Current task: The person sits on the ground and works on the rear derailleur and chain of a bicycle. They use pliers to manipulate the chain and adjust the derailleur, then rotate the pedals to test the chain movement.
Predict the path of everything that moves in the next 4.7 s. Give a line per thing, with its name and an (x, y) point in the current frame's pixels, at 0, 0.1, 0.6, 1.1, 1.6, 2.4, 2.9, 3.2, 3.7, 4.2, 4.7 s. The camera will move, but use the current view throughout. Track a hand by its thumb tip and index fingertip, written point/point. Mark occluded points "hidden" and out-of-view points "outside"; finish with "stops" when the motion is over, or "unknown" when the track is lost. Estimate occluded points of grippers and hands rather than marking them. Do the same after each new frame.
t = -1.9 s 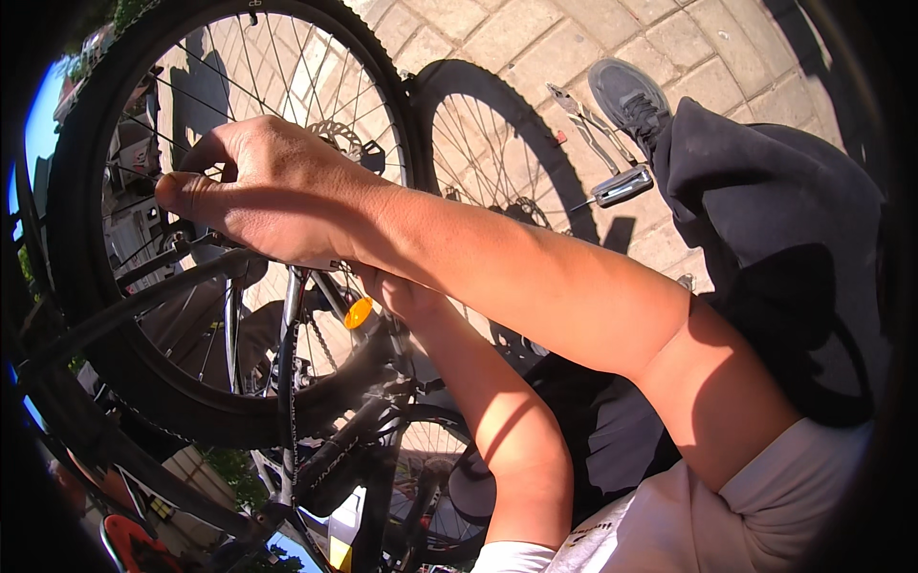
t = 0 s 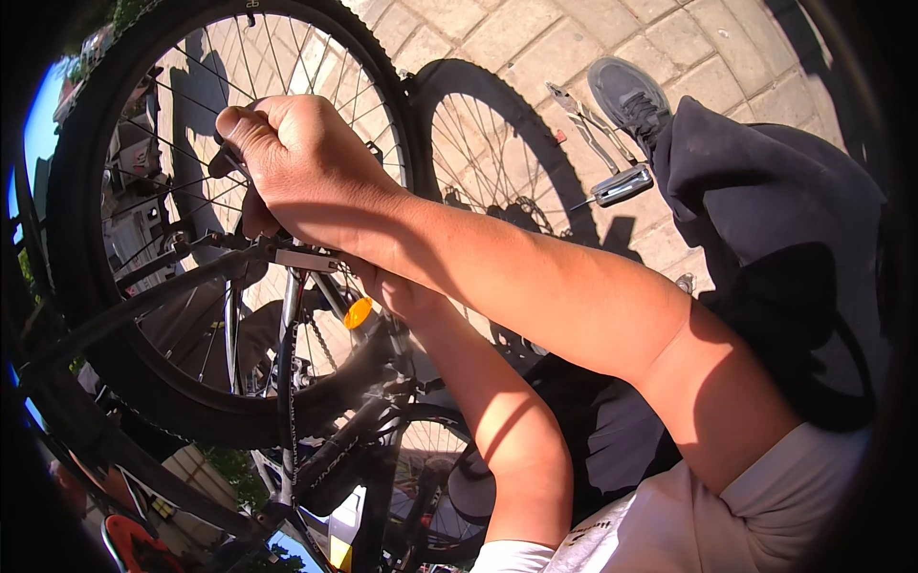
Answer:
L-shaped metal hex key: (237, 162) (237, 164) (175, 235) (218, 167) (236, 206) (410, 205) (544, 143) (580, 132) (571, 142) (560, 154) (546, 169)
left hand: (355, 256)/(353, 231) (355, 258)/(351, 232) (355, 257)/(359, 233) (337, 262)/(353, 244) (355, 255)/(360, 230) (346, 259)/(348, 244) (334, 255)/(339, 233) (361, 248)/(340, 242) (356, 236)/(334, 218) (335, 231)/(329, 218) (335, 211)/(334, 216)
right hand: (225, 118)/(243, 171) (229, 117)/(245, 175) (207, 256)/(230, 249) (219, 131)/(216, 179) (229, 254)/(232, 210) (339, 258)/(336, 246) (533, 175)/(534, 161) (576, 163)/(588, 149) (530, 134)/(542, 126) (366, 168)/(372, 168) (344, 183)/(348, 190)

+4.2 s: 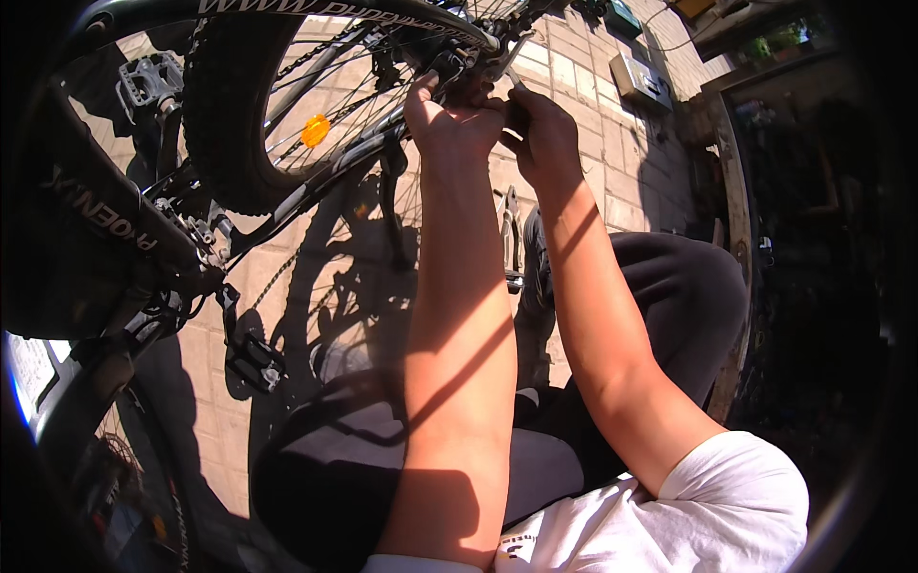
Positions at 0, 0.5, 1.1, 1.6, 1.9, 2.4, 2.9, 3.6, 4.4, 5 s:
right hand: (521, 91)/(509, 95) (496, 75)/(480, 79) (472, 67)/(460, 74) (472, 67)/(471, 65) (474, 66)/(471, 64) (480, 74)/(469, 72) (481, 74)/(465, 74) (478, 72)/(470, 71) (492, 231)/(498, 228) (473, 252)/(485, 249)

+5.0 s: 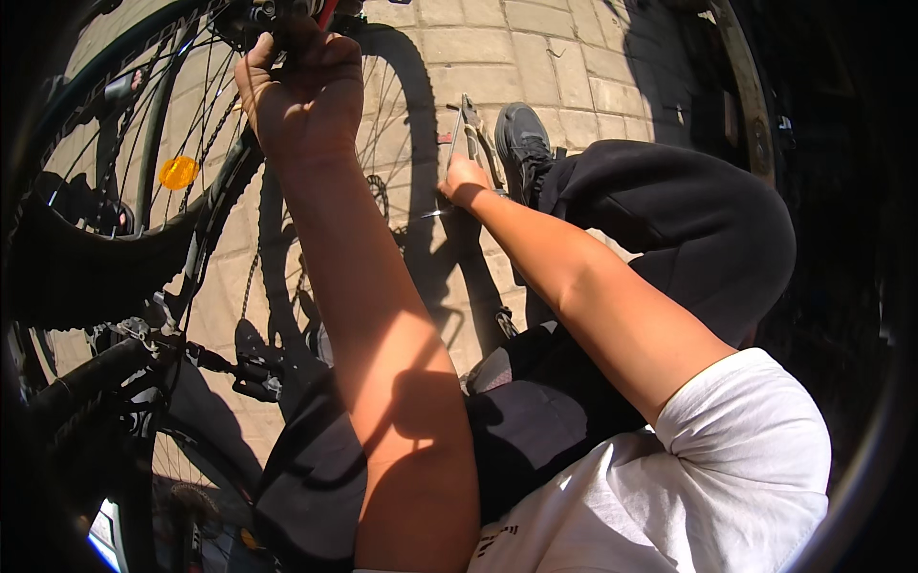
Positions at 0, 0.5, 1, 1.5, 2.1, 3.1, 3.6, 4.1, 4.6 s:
left hand: (268, 40)/(275, 22) (270, 46)/(279, 41) (282, 30)/(291, 25) (293, 28)/(300, 26) (292, 26)/(293, 13) (299, 19)/(299, 18) (296, 17)/(297, 13) (297, 21)/(295, 15) (297, 20)/(302, 12)
right hand: (442, 180)/(455, 172) (449, 181)/(450, 169) (462, 148)/(455, 149) (317, 35)/(304, 14) (320, 34)/(283, 25) (315, 16)/(289, 19) (324, 15)/(292, 12) (333, 15)/(293, 10) (325, 8)/(294, 8)

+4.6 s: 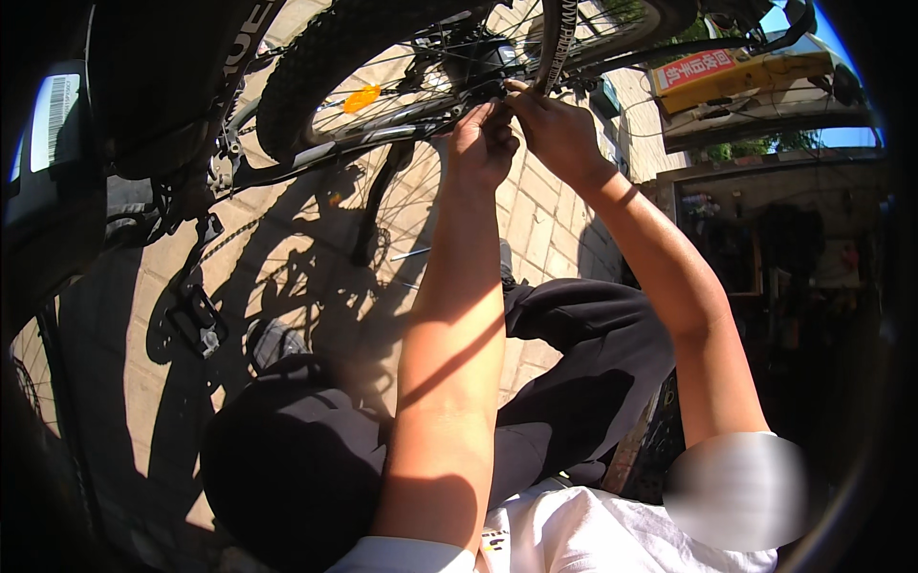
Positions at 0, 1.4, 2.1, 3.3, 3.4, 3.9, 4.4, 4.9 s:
right hand: (522, 115)/(513, 101) (524, 117)/(517, 104) (526, 114)/(514, 102) (527, 116)/(514, 101) (526, 115)/(515, 102) (524, 113)/(514, 101) (518, 126)/(510, 103) (458, 250)/(469, 250)

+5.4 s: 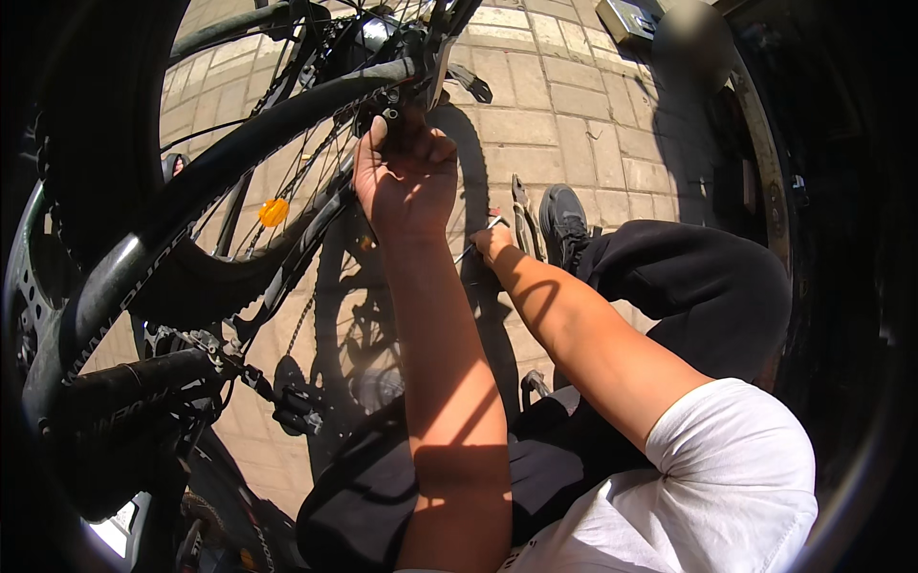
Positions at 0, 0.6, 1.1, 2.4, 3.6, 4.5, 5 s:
L-shaped metal hex key: (480, 238) (538, 143) (410, 82) (394, 102) (395, 96) (534, 55) (461, 124)
right hand: (470, 235)/(475, 239) (537, 134)/(534, 142) (455, 76)/(426, 62) (400, 77)/(406, 71) (402, 90)/(410, 75) (523, 10)/(501, 25) (428, 104)/(426, 111)

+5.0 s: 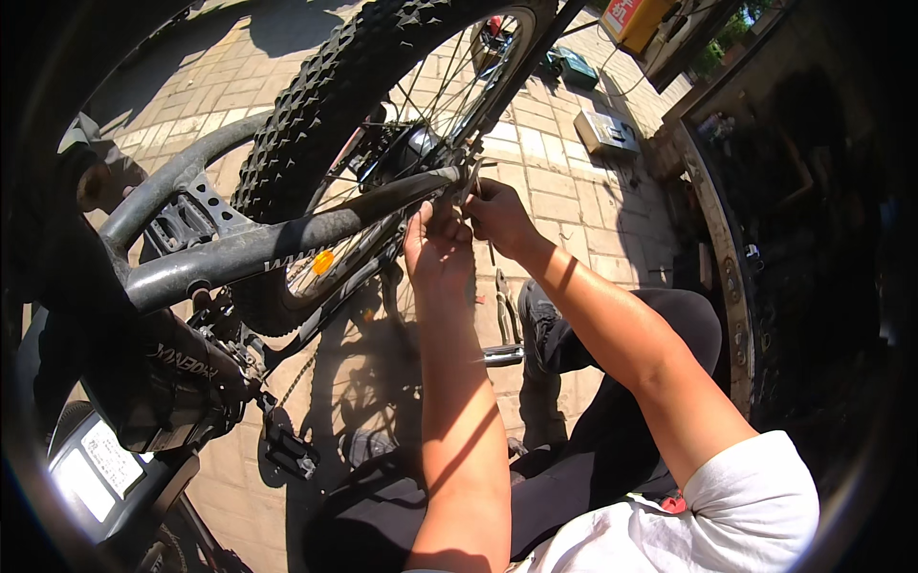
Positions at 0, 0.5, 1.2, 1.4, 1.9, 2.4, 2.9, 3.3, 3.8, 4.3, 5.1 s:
L-shaped metal hex key: (483, 212) (476, 198) (476, 200) (477, 200) (486, 214) (492, 210) (497, 216) (509, 209) (501, 161) (468, 198) (477, 177)
right hand: (459, 195)/(456, 200) (455, 210)/(446, 207) (457, 202)/(449, 206) (455, 201)/(448, 206) (455, 202)/(450, 205) (459, 201)/(467, 204) (466, 202)/(469, 213) (477, 191)/(483, 207) (500, 160)/(490, 156) (458, 201)/(454, 193) (468, 181)/(466, 180)

